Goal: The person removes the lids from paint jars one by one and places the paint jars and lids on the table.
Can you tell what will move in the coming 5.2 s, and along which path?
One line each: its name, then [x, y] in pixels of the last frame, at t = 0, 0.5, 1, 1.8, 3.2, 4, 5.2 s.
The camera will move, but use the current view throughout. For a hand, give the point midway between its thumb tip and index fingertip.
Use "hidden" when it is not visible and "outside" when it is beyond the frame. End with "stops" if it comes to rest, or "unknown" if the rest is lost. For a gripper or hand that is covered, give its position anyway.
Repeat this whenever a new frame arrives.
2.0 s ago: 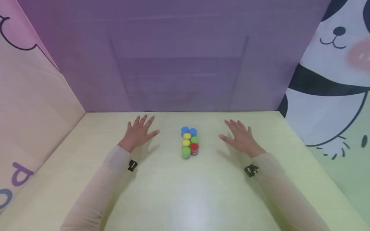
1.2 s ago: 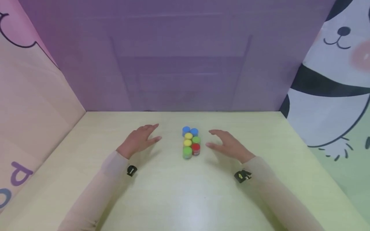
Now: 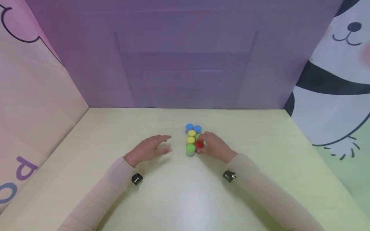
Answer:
small red paint jar: [199, 148] [201, 151] [200, 159] [197, 167] [196, 169] stops
red jar lid: [199, 145] [201, 148] [200, 155] [197, 164] [196, 167] stops
left hand: [172, 143] [177, 150] [186, 158] [193, 168] [198, 173] stops
right hand: [198, 148] [199, 151] [198, 159] [196, 167] [196, 172] stops

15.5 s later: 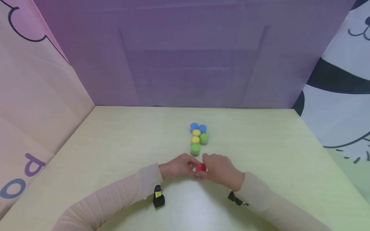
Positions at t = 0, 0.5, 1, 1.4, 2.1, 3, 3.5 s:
small red paint jar: [201, 171] [201, 170] [198, 168] [189, 159] [176, 141] [170, 131] [170, 131]
red jar lid: [201, 167] [202, 166] [208, 159] [216, 152] [226, 140] [226, 133] [226, 133]
left hand: [203, 173] [204, 174] [202, 171] [194, 161] [179, 142] [173, 132] [173, 133]
right hand: [202, 172] [203, 170] [208, 162] [216, 154] [227, 142] [226, 134] [226, 133]

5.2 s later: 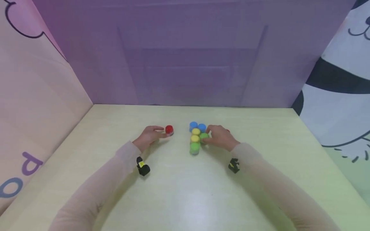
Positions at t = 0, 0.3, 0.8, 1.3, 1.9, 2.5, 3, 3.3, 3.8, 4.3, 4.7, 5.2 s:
small green paint jar: [204, 138] [207, 140] [206, 148] [201, 159] [199, 171] stops
left hand: [168, 132] [168, 131] [176, 136] [190, 152] [199, 170] [201, 173] [202, 174] stops
right hand: [205, 137] [208, 140] [206, 148] [201, 159] [200, 170] [199, 171] [200, 173] [200, 174] [200, 174] [201, 174] [200, 173] [201, 170]

